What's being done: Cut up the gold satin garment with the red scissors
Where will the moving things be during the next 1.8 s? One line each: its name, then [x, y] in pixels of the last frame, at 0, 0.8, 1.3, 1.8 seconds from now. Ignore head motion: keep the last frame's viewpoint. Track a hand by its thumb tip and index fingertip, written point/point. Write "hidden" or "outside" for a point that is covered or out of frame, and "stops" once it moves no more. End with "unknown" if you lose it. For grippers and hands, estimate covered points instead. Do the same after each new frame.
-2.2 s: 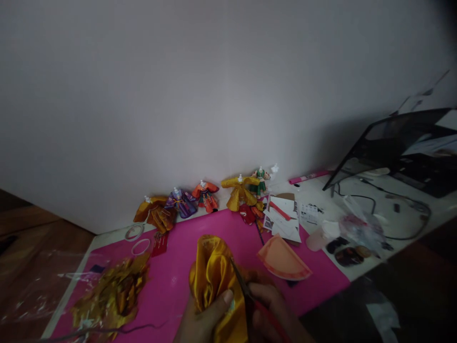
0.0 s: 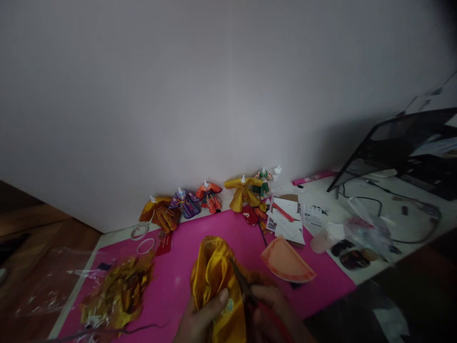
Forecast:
gold satin garment: [218, 284] [208, 277] [204, 280] [198, 290]
red-handled scissors: hidden [258, 314] [273, 254] [241, 248]
left hand: [229, 287]/[230, 272] [211, 268]/[226, 265] [208, 289]/[229, 296] [194, 308]/[203, 314]

